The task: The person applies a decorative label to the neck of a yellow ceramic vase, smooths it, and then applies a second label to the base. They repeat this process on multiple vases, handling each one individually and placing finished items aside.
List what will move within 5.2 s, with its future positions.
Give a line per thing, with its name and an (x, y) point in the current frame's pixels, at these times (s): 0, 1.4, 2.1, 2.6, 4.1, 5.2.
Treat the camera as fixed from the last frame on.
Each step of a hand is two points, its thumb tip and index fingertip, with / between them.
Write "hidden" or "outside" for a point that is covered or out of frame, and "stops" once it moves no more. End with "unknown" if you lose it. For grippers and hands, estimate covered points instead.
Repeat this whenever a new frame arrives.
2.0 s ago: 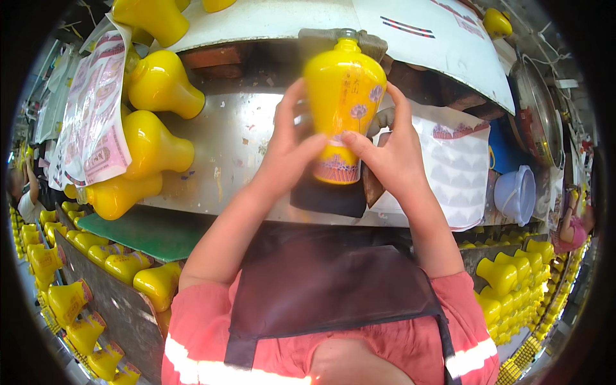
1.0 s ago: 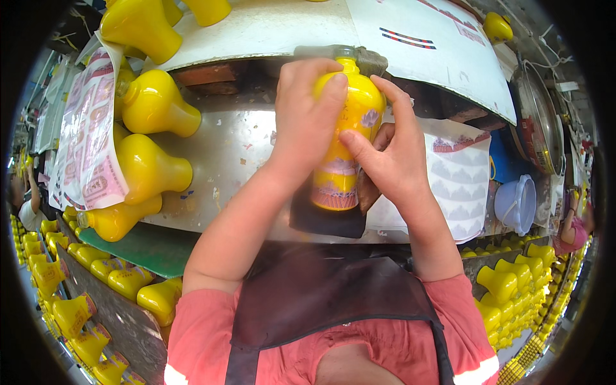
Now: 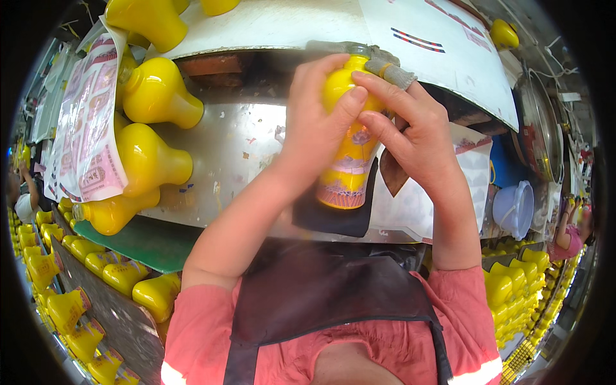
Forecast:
flat brown scraper: (393, 170) (391, 174) (423, 126) (388, 68) (389, 201) (367, 100)
left hand: (351, 90)/(343, 66) (344, 101)/(342, 68) (356, 130)/(333, 66) (348, 140)/(331, 67) (352, 137)/(318, 73) (364, 154)/(311, 77)
right hand: (369, 116)/(359, 77) (361, 129)/(371, 71) (430, 75)/(409, 74) (387, 80)/(380, 50) (371, 151)/(384, 108) (389, 102)/(386, 80)

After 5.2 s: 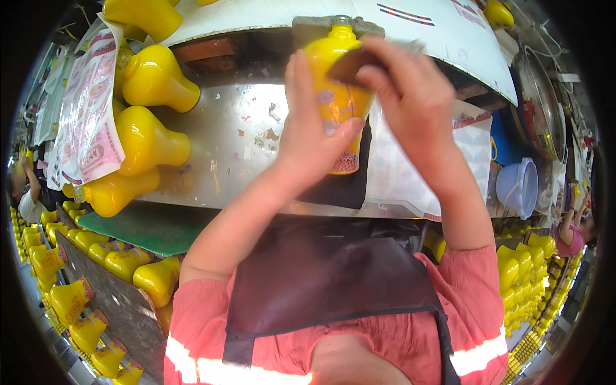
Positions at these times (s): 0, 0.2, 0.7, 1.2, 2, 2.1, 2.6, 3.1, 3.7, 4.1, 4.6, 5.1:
flat brown scraper: (352, 65) (345, 106) (358, 116) (358, 83) (356, 28) (360, 27) (390, 26) (366, 78) (331, 147) (344, 153) (385, 94) (392, 41)
left hand: (357, 124)/(299, 52) (310, 76)/(295, 57) (282, 58)/(321, 44) (258, 64)/(308, 49) (350, 52)/(328, 38) (343, 48)/(329, 38) (341, 46)/(331, 39) (322, 30)/(332, 28) (300, 38)/(322, 39) (313, 52)/(316, 40) (314, 73)/(303, 45) (361, 116)/(307, 47)
right hand: (375, 67)/(368, 43) (375, 128)/(366, 122) (371, 132)/(375, 130) (336, 174)/(325, 161) (365, 25)/(364, 7) (367, 23)/(366, 4) (396, 30)/(391, 8) (325, 190)/(311, 180) (360, 152)/(346, 150) (367, 148)/(363, 142) (378, 98)/(394, 78) (396, 40)/(413, 20)

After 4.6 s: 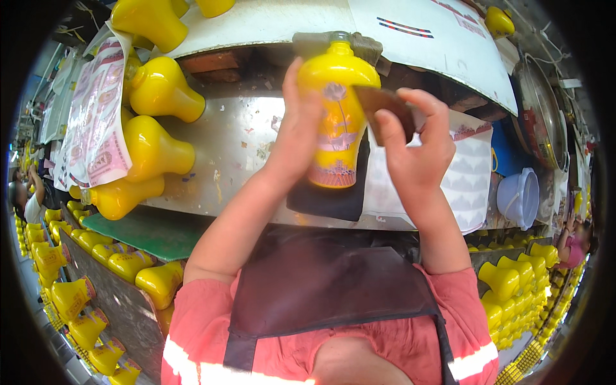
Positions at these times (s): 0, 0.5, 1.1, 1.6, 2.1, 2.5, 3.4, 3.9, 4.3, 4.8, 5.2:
flat brown scraper: (382, 109) (388, 57) (347, 50) (367, 51) (340, 122) (321, 170) (372, 131) (366, 105) (374, 64) (375, 40) (359, 43)
left hand: (313, 89)/(303, 60) (359, 130)/(307, 62) (365, 130)/(305, 67) (302, 77)/(313, 64) (282, 49)/(327, 52) (321, 64)/(320, 58) (299, 78)/(301, 62) (352, 141)/(292, 78) (357, 139)/(294, 80) (355, 121)/(307, 58) (343, 67)/(333, 53)
right hand: (375, 113)/(390, 93) (392, 55)/(408, 35) (355, 44)/(347, 25) (385, 54)/(378, 38) (320, 209)/(321, 205) (347, 183)/(327, 182) (375, 139)/(383, 120) (370, 107)/(381, 83) (374, 68)/(384, 47) (374, 42)/(369, 24) (368, 38)/(366, 22)

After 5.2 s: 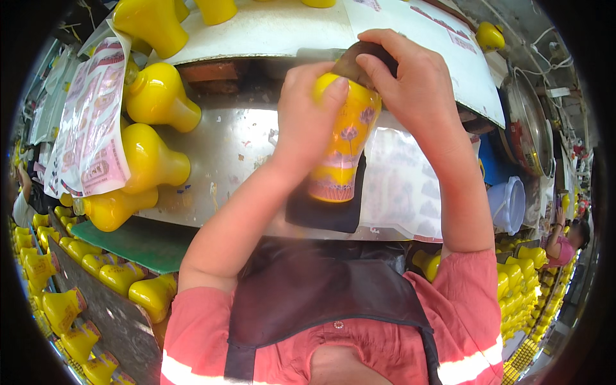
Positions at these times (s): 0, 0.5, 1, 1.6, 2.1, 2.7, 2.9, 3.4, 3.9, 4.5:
flat brown scraper: (362, 62) (336, 140) (337, 159) (339, 179) (372, 118) (379, 141) (374, 129) (375, 163) (375, 191) (413, 107)
left hand: (345, 85)/(334, 69) (313, 69)/(324, 60) (329, 65)/(337, 61) (308, 75)/(322, 71) (334, 126)/(296, 80) (348, 156)/(292, 97) (344, 158)/(298, 96) (275, 78)/(324, 83) (317, 103)/(304, 85) (338, 141)/(295, 81)
right hand: (371, 57)/(370, 42) (343, 174)/(339, 157) (325, 211)/(313, 205) (361, 189)/(353, 182) (372, 120)/(390, 99) (373, 152)/(384, 146) (375, 129)/(387, 111) (356, 173)/(347, 168) (357, 139)/(370, 100) (411, 65)/(413, 59)

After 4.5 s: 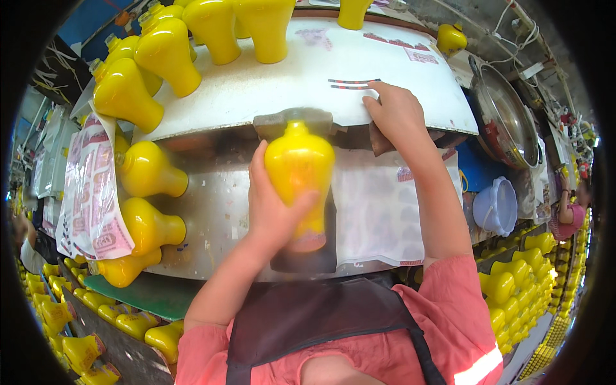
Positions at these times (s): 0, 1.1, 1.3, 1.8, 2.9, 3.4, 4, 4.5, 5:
yellow ceramic vase with lotus decals: (300, 181) (300, 184) (300, 184) (300, 184) (302, 182) (304, 199) (307, 208) (307, 214) (307, 218)
flat brown scraper: (379, 141) (376, 149) (382, 162) (395, 193) (351, 179) (362, 210) (372, 218) (395, 202) (382, 224)
thin dark patterned label strip: (352, 88) (324, 90) (328, 108) hidden (302, 134) (310, 156) (316, 171) (317, 178) (314, 180)
left hand: (307, 192)/(261, 144) (304, 74)/(322, 77) (321, 87)/(326, 103) (306, 127)/(303, 126) (286, 131)/(279, 141) (293, 157)/(280, 158) (296, 170)/(288, 170) (295, 175)/(286, 173) (295, 179)/(288, 174)
right hand: (369, 99)/(372, 92) (353, 100)/(349, 92) (359, 105)/(346, 100) (356, 144)/(339, 108) (319, 132)/(324, 137) (332, 155)/(338, 158) (337, 166)/(342, 167) (341, 148)/(327, 133) (329, 177)/(325, 157)

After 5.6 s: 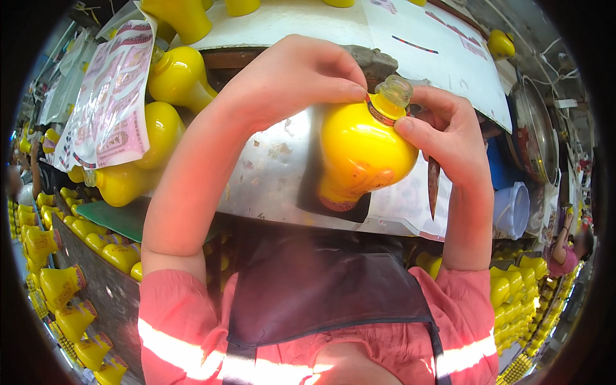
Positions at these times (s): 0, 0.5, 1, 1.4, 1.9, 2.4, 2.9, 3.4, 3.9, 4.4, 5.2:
yellow ceramic vase with lotus decals: (367, 146) (366, 146) (367, 149) (364, 148) (365, 156) (362, 161) (372, 167) (356, 152) (354, 150) (355, 152) (358, 144)
flat brown scraper: (433, 183) (432, 186) (429, 188) (424, 188) (420, 199) (409, 206) (427, 196) (416, 187) (412, 188) (398, 201) (420, 177)
thin dark patterned label strip: (380, 116) (382, 118) (387, 123) (380, 122) (386, 125) (386, 138) (389, 155) (356, 133) (361, 128) (367, 126) (366, 116)
left hand: (356, 94)/(355, 90) (347, 76)/(352, 66) (361, 118)/(363, 101) (363, 108)/(373, 94) (396, 110)/(385, 85) (371, 141)/(378, 103) (387, 143)/(382, 122) (347, 126)/(361, 90) (347, 126)/(358, 85) (353, 125)/(364, 87) (366, 104)/(368, 82)
right hand: (397, 122)/(389, 100) (398, 126)/(390, 102) (395, 125)/(388, 102) (393, 128)/(390, 103) (400, 123)/(400, 124) (406, 136)/(405, 129) (421, 118)/(417, 110) (394, 125)/(386, 108) (380, 120)/(376, 108) (381, 130)/(386, 125) (388, 109)/(379, 95)

